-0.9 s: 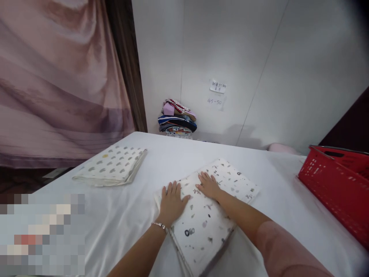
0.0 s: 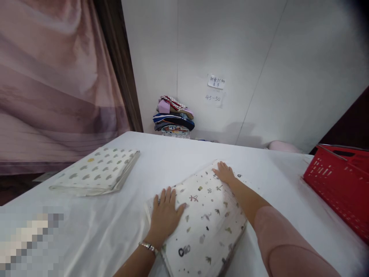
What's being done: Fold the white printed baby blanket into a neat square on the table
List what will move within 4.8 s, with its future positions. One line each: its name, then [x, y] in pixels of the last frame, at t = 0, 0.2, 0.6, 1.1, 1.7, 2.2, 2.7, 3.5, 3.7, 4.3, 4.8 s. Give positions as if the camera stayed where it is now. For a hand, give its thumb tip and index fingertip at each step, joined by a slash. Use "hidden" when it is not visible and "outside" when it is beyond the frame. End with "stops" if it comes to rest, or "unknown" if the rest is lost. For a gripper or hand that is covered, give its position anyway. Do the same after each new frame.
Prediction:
white printed baby blanket: [202, 215] [203, 215] [204, 214] [208, 217] [215, 211] [211, 219] [208, 216] [204, 219] [206, 218] stops
left hand: [183, 205]/[175, 191] [183, 204]/[175, 191] [184, 204]/[175, 191] [185, 205]/[176, 191] [155, 201]/[157, 191] [149, 213]/[152, 199] [148, 208]/[155, 199] [148, 207]/[153, 197] [149, 205]/[156, 203] [151, 206]/[156, 199] [149, 202]/[154, 197]
right hand: [214, 169]/[218, 163] [220, 169]/[223, 163] [220, 172]/[225, 165] [200, 179]/[204, 171] [184, 226]/[185, 208] outside/[169, 261] outside/[173, 259] outside outside outside outside

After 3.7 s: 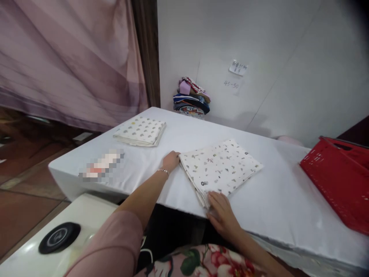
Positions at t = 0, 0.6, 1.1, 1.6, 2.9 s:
right hand: [211, 214]/[207, 197] [214, 207]/[207, 198] [207, 203]/[202, 195] [209, 209]/[202, 196] [213, 199]/[206, 192]

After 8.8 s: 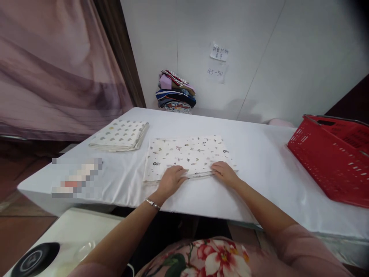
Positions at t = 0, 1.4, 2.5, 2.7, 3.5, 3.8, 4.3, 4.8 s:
left hand: [185, 176]/[186, 171] [204, 173]/[205, 172] [206, 170]/[206, 171] [206, 171]/[207, 171] [206, 172]/[207, 171] [206, 172]/[206, 172] [204, 171]/[206, 170] [203, 174]/[205, 175]

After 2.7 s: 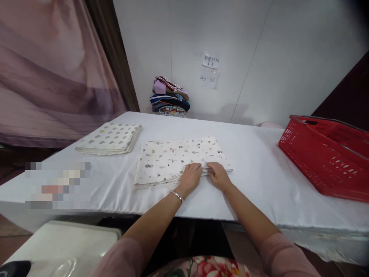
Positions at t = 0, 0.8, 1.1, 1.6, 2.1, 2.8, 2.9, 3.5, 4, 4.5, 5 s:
right hand: [212, 172]/[207, 166] [210, 170]/[207, 171] [210, 170]/[207, 169] [211, 170]/[207, 171] [210, 171]/[208, 173] [210, 173]/[209, 173] [209, 174]/[208, 172] [210, 170]/[207, 170] [210, 172]/[207, 172] [213, 176]/[208, 172] [214, 175]/[209, 170]

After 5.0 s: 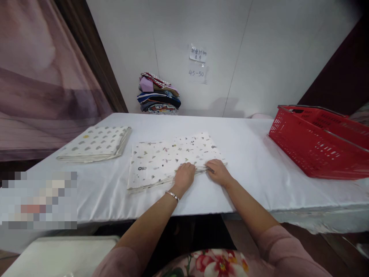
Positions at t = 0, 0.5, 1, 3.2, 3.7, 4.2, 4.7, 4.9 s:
white printed baby blanket: [175, 158] [175, 158] [175, 158] [188, 158] [178, 160] stops
left hand: [195, 169]/[194, 170] [196, 172]/[195, 170] [196, 174]/[195, 175] [201, 178]/[199, 177] [186, 181]/[186, 180] [170, 183]/[171, 180] [166, 183]/[169, 180] [162, 184]/[166, 177]
right hand: [209, 171]/[204, 166] [210, 166]/[206, 165] [212, 168]/[206, 168] [224, 163]/[228, 161] [207, 173]/[204, 171] [198, 178]/[194, 176] [181, 180]/[177, 179] [180, 180]/[176, 179]

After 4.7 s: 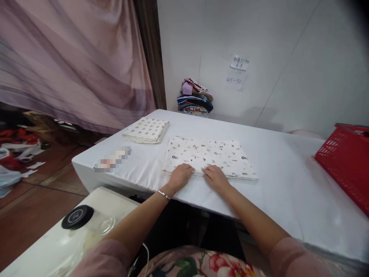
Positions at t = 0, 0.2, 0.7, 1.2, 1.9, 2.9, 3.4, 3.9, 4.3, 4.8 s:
left hand: [192, 173]/[194, 171] [189, 173]/[193, 168] [187, 172]/[190, 169] [186, 173]/[190, 172] [177, 172]/[181, 169] [166, 173]/[170, 169] [161, 166]/[161, 166] [169, 165]/[166, 169] [170, 163]/[167, 166] [167, 164]/[165, 162]
right hand: [205, 175]/[202, 173] [205, 174]/[201, 173] [201, 173]/[198, 173] [201, 173]/[197, 173] [201, 175]/[198, 175] [183, 174]/[181, 174] [180, 176]/[173, 173] [175, 179]/[169, 172] [173, 180]/[168, 171] [193, 157]/[191, 151]

